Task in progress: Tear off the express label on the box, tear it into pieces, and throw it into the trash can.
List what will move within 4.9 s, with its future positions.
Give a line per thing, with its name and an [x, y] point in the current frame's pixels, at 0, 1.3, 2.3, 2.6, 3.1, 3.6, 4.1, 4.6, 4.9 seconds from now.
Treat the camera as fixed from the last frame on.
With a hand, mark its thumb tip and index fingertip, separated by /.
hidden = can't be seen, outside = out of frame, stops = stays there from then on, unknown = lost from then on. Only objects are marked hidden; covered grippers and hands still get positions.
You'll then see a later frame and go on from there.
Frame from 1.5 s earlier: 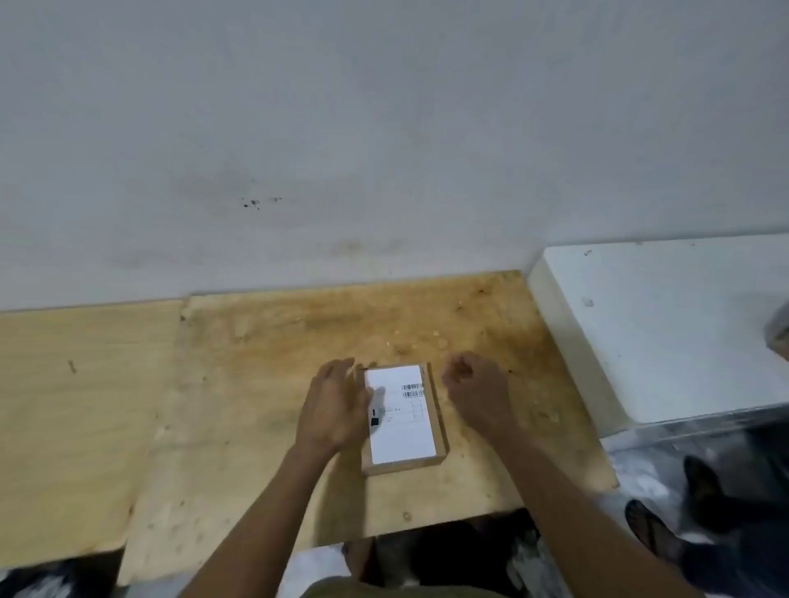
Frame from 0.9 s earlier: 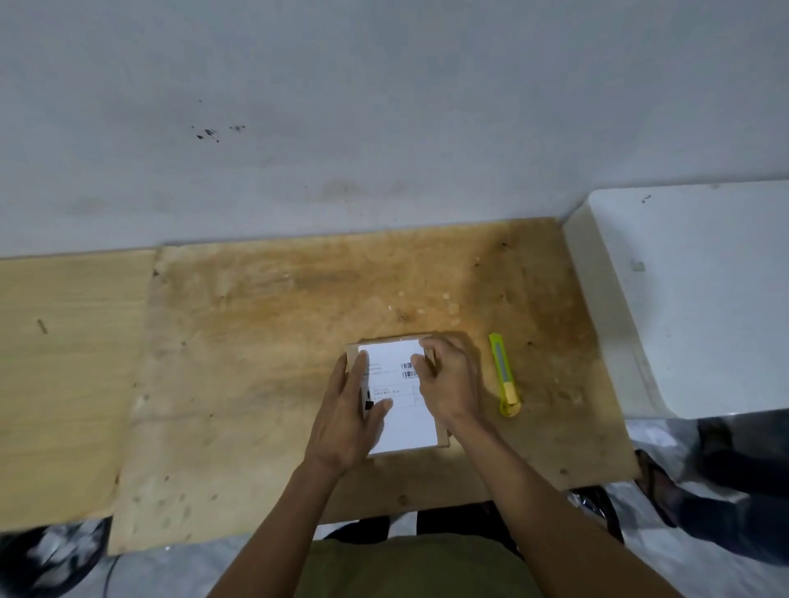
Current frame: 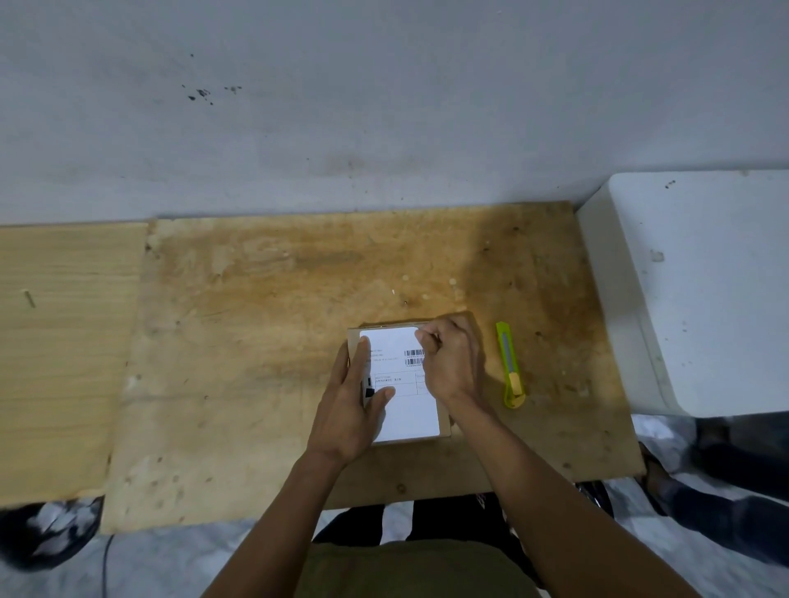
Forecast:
small brown cardboard box: [398, 383] [398, 383] [399, 381] [399, 383] [399, 386] [400, 387] [397, 395] [411, 422] [411, 422]
white shipping label: [399, 383] [399, 384] [401, 390] [400, 388] [402, 393] [406, 396] [431, 374] [424, 373] [414, 370]
left hand: [388, 384]/[360, 334] [390, 383]/[359, 335] [391, 386]/[366, 344] [393, 387]/[373, 350] [402, 463]/[361, 347] [395, 465]/[365, 350] [396, 470]/[363, 349] [406, 416]/[362, 335] [394, 371]/[390, 368]
right hand: [426, 332]/[423, 338] [425, 334]/[430, 341] [413, 358]/[416, 370] [420, 350]/[412, 346] [415, 358]/[414, 355] [426, 366]/[424, 373] [470, 348]/[466, 363] [460, 352]/[458, 356] [454, 344]/[458, 341]

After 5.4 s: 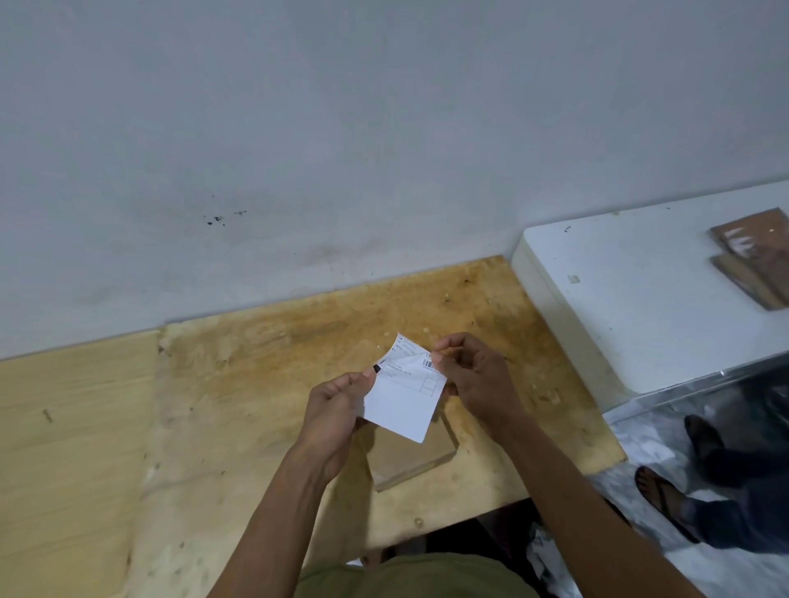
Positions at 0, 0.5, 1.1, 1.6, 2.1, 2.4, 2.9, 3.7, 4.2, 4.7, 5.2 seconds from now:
white shipping label: [404, 388] [403, 370] [461, 368] [516, 350] [663, 392] [714, 414] [751, 447] [766, 460] [783, 520] [725, 541] [660, 559]
torn white label piece: hidden hidden hidden [677, 379] [669, 405] [702, 415] [740, 455] outside outside outside hidden
left hand: [375, 372]/[385, 392] [387, 348]/[378, 343] [458, 322]/[459, 331] [485, 315]/[499, 325] [611, 346]/[617, 352] [684, 383]/[675, 382] [726, 415]/[718, 409] [725, 418]/[719, 433] [755, 482]/[738, 493] [713, 518]/[701, 523] [659, 534]/[639, 517]
right hand: [435, 357]/[433, 353] [433, 344]/[432, 342] [486, 328]/[481, 328] [738, 354]/[726, 356] [713, 372]/[699, 366] [748, 387]/[739, 375] [730, 439]/[732, 416] outside outside outside [689, 570]/[696, 576]

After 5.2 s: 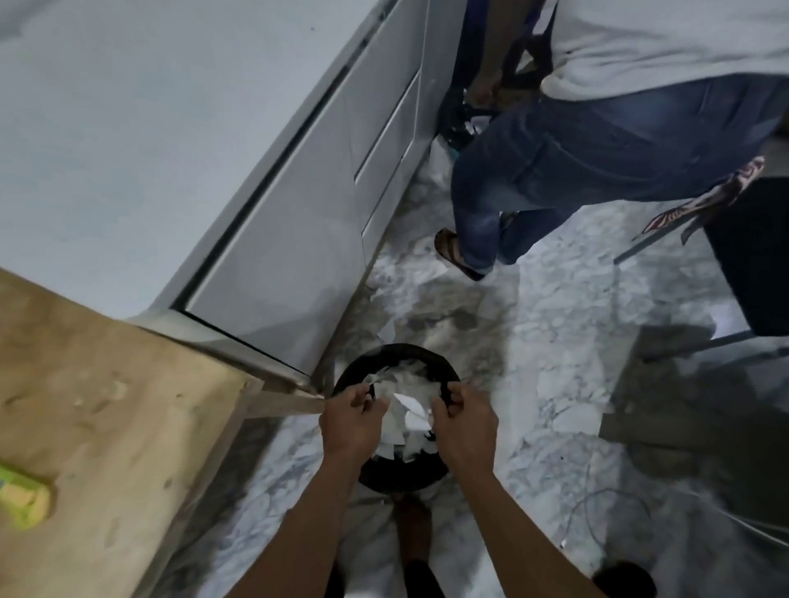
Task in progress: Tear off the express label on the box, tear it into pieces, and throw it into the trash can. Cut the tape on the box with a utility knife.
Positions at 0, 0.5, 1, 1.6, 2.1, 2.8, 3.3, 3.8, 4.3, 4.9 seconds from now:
yellow-green utility knife: [17, 494] [17, 494] [17, 494] [17, 494] [17, 494] outside outside outside outside outside
left hand: [390, 394]/[374, 389] [379, 387]/[365, 379] [153, 542]/[150, 522] unknown
right hand: [434, 395]/[449, 387] [433, 382]/[445, 372] [284, 497]/[290, 445] outside outside outside outside outside outside outside

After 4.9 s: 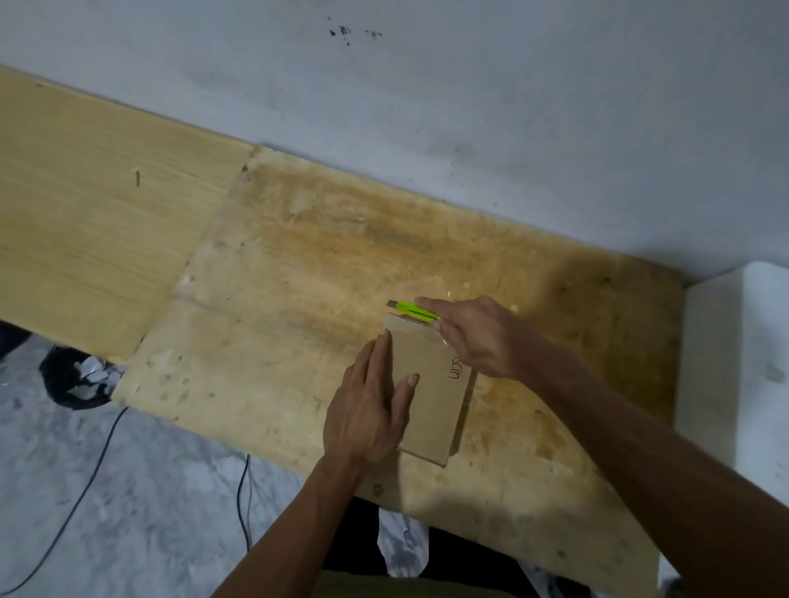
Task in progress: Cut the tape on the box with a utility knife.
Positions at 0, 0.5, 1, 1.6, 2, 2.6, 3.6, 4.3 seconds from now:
yellow-green utility knife: [424, 316] [418, 319] [421, 320] [431, 326] [442, 328] [455, 332] [507, 349] [521, 361]
right hand: [437, 316]/[415, 289] [431, 322]/[414, 296] [435, 324]/[416, 296] [444, 335]/[425, 303] [460, 338]/[434, 303] [471, 346]/[448, 314] [525, 352]/[492, 326] [496, 373]/[505, 371]

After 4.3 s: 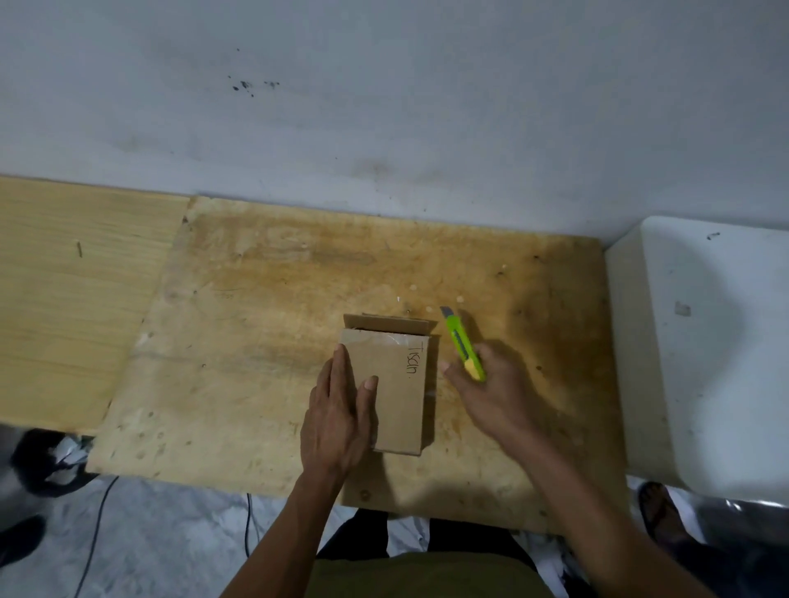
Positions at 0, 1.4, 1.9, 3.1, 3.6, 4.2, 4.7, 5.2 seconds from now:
small brown cardboard box: [385, 388] [379, 366] [388, 367] stops
yellow-green utility knife: [464, 345] [461, 331] [468, 366] [440, 357] [438, 381] [437, 405] [438, 437] [450, 453]
left hand: [371, 379]/[335, 343] [347, 368]/[322, 353] [396, 369]/[377, 318] stops
right hand: [443, 361]/[453, 358] [425, 351]/[442, 343] [459, 368]/[463, 359] [436, 370]/[447, 338] [438, 398]/[445, 358] [438, 423]/[445, 388] [443, 460]/[448, 408] [450, 466]/[452, 418]

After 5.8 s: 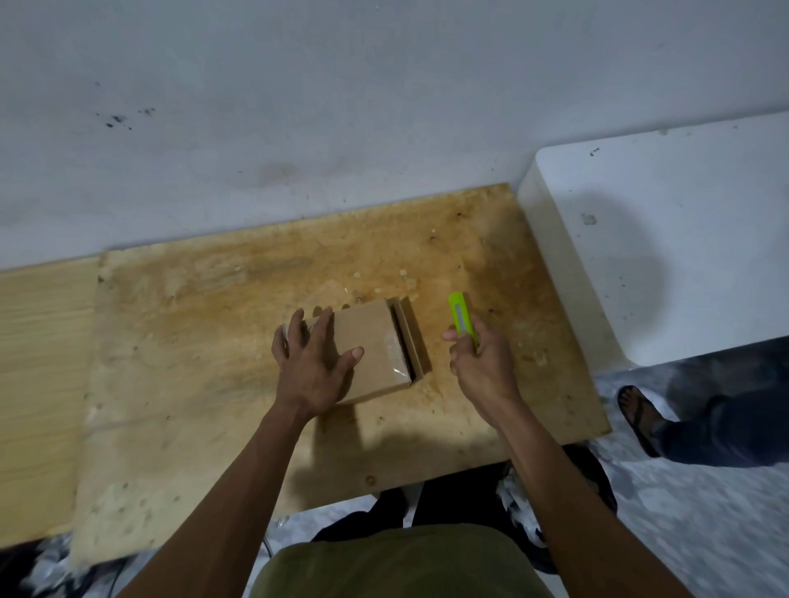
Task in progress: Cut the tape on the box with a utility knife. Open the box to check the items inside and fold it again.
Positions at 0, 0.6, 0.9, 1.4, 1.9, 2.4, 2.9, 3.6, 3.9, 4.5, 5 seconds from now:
small brown cardboard box: [355, 353] [357, 350] [355, 350] [348, 357] [350, 364] [343, 362] [341, 338] [349, 330] [350, 336] stops
left hand: [359, 349]/[326, 309] [359, 350]/[326, 309] [360, 349]/[325, 308] [303, 343]/[283, 331] [285, 357]/[273, 345] [254, 329]/[288, 351] [259, 294]/[252, 283] [337, 347]/[301, 284] [342, 349]/[299, 298] [355, 408]/[322, 336] [351, 397]/[313, 336]
right hand: [465, 333]/[451, 318] [455, 333]/[457, 324] [449, 329]/[459, 317] [417, 345]/[417, 325] [407, 344]/[403, 338] [388, 336]/[384, 327] [398, 258]/[405, 284] [356, 317]/[373, 267] [360, 320]/[374, 279] [367, 390]/[387, 325] [371, 374]/[391, 329]

